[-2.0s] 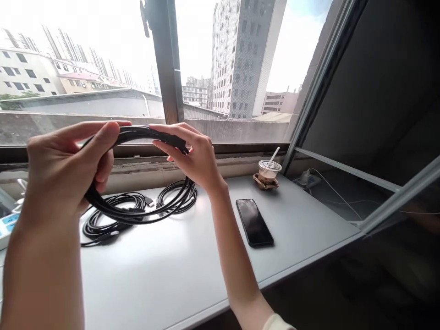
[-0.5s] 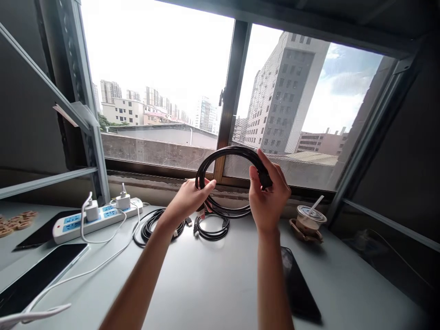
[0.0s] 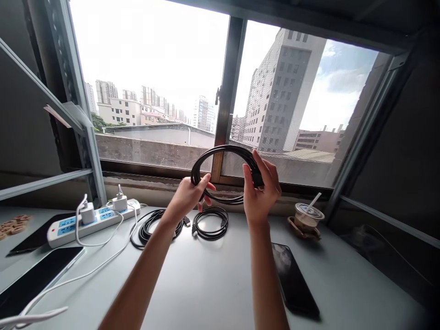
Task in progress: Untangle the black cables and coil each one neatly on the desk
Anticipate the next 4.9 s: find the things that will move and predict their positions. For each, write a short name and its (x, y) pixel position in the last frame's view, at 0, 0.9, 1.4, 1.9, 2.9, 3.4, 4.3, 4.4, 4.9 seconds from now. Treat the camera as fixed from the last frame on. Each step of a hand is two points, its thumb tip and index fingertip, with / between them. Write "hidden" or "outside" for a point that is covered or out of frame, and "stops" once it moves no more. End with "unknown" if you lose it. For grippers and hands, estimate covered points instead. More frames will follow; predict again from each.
coiled black cable: hidden (211, 216) (211, 226) stops
black HDMI cable: (153, 226) (153, 226) (153, 226) (153, 226) (157, 223) (159, 192) (223, 185) hidden hidden
left hand: (214, 177)/(214, 191) (204, 210)/(199, 214) (202, 211)/(194, 215) (190, 219)/(180, 223) (176, 197)/(175, 201) (174, 173)/(171, 179) (221, 220)/(226, 206) (211, 196)/(218, 194) (178, 169)/(181, 167)
right hand: (249, 168)/(251, 152) (223, 211)/(224, 211) (232, 210)/(234, 208) (260, 202)/(263, 194) (227, 232)/(221, 209) (214, 220)/(214, 208) (223, 176)/(221, 172) (226, 175)/(224, 170) (248, 174)/(247, 194)

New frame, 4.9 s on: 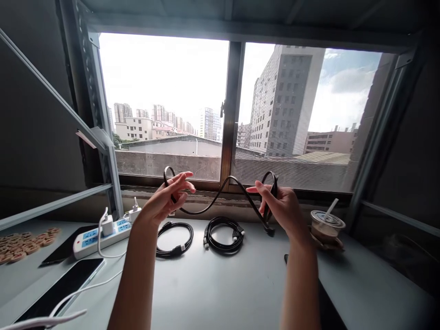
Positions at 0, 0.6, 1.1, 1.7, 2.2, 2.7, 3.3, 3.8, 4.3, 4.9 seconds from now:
black HDMI cable: (220, 192) (241, 208) (213, 205) (206, 199) (203, 193) (146, 192) (172, 210) (183, 207) (200, 197) (211, 191)
left hand: (191, 181)/(193, 178) (231, 183)/(219, 189) (201, 175)/(190, 179) (164, 165)/(156, 177) (140, 166)/(135, 176) (158, 165)/(149, 172) (149, 164)/(135, 171) (150, 164)/(133, 169) (193, 171)/(180, 172) (241, 199)/(222, 184)
right hand: (257, 183)/(258, 203) (228, 190)/(235, 221) (234, 193)/(227, 210) (251, 188)/(252, 190) (268, 177)/(263, 191) (246, 191)/(246, 197) (222, 219)/(224, 228) (226, 226)/(226, 223) (239, 186)/(217, 193) (218, 192)/(220, 192)

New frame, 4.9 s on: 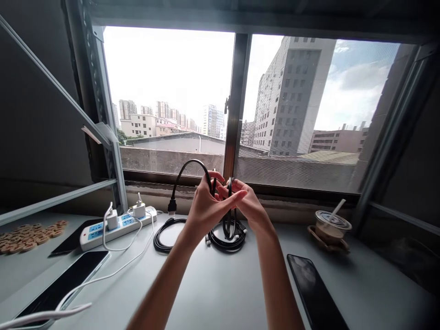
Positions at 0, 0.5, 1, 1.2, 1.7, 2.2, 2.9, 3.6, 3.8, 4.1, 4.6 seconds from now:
black HDMI cable: (213, 188) (215, 189) (212, 183) (216, 195) (200, 205) (202, 204) (222, 194) (232, 199) (229, 200) (225, 201) (222, 194)
left hand: (244, 197)/(224, 181) (235, 187)/(225, 175) (209, 170)/(197, 169) (207, 166)/(202, 167) (200, 164)/(201, 167) (193, 164)/(193, 166) (248, 198)/(235, 181) (245, 197)/(237, 184) (228, 186)/(225, 177) (207, 173)/(205, 167) (202, 171)/(197, 159)
right hand: (220, 189)/(222, 189) (229, 185)/(226, 182) (272, 175)/(256, 168) (259, 180)/(247, 178) (255, 183)/(251, 186) (227, 226)/(232, 227) (234, 198)/(243, 172) (246, 193)/(249, 169) (266, 184)/(270, 162) (293, 189)/(291, 175) (279, 179)/(271, 175)

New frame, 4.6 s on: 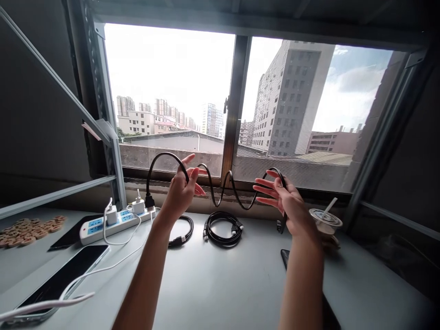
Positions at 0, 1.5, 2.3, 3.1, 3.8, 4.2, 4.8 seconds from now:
black HDMI cable: (220, 191) (210, 195) (241, 211) (251, 208) (236, 186) (238, 185) (225, 172)
left hand: (202, 168)/(197, 157) (208, 175)/(207, 214) (241, 214)/(243, 192) (249, 212)/(254, 194) (222, 177)/(203, 205) (222, 180)/(199, 214) (208, 174)/(187, 211)

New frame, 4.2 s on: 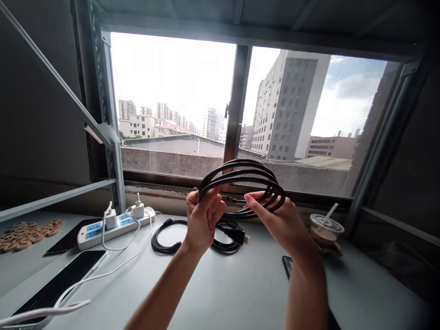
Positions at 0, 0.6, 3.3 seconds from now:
black HDMI cable: (241, 190) (227, 177) (223, 176)
left hand: (225, 186)/(201, 219) (211, 180)/(189, 216) unknown
right hand: (246, 198)/(246, 200) (257, 183)/(251, 194) (231, 180)/(224, 186)

